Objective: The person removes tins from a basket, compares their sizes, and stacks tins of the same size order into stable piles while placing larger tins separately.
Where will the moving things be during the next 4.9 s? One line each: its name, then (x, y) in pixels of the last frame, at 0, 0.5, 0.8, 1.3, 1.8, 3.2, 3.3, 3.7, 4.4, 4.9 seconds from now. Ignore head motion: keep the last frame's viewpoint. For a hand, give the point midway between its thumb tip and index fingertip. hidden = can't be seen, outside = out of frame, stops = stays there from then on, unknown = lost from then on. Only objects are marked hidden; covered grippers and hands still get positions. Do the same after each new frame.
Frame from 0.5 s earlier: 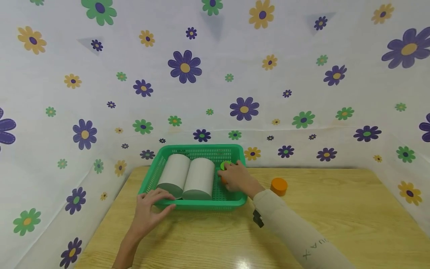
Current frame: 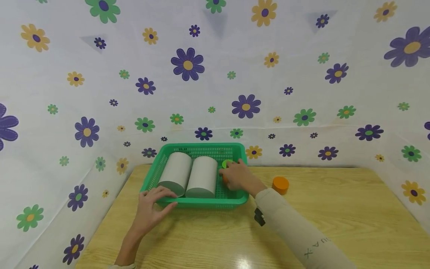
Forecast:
small orange tin: (225, 180) (225, 179) (225, 177) (227, 175) (232, 174) (260, 177) (262, 177) (272, 176) (283, 173) (284, 175)
right hand: (224, 178) (224, 179) (223, 178) (224, 174) (228, 172) (255, 174) (258, 174) (267, 174) (279, 170) (281, 171)

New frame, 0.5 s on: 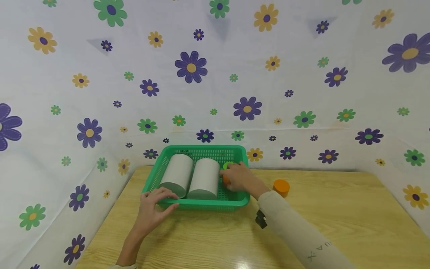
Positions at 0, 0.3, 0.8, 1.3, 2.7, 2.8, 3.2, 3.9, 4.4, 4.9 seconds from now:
small orange tin: (226, 180) (226, 179) (228, 176) (233, 174) (262, 178) (264, 177) (273, 177) (285, 174) (285, 176) (285, 178)
right hand: (225, 180) (225, 180) (226, 176) (230, 173) (256, 175) (259, 176) (268, 175) (280, 172) (281, 173) (281, 176)

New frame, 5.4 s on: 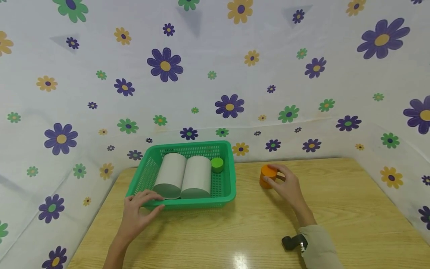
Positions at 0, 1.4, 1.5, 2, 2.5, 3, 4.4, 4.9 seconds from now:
right hand: (266, 170) (267, 164) (266, 165) (256, 168) (242, 169) (226, 164) (214, 163) (213, 163)

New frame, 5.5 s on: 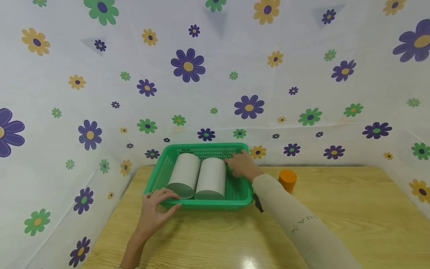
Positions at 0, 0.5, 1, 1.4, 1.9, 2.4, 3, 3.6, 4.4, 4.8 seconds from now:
small green tin: hidden hidden (230, 159) (232, 157) (236, 160) (242, 163) (251, 167) (264, 175) (283, 169) (288, 170)
right hand: (229, 165) (228, 161) (228, 158) (229, 157) (232, 160) (237, 162) (246, 166) (259, 172) (279, 168) (285, 168)

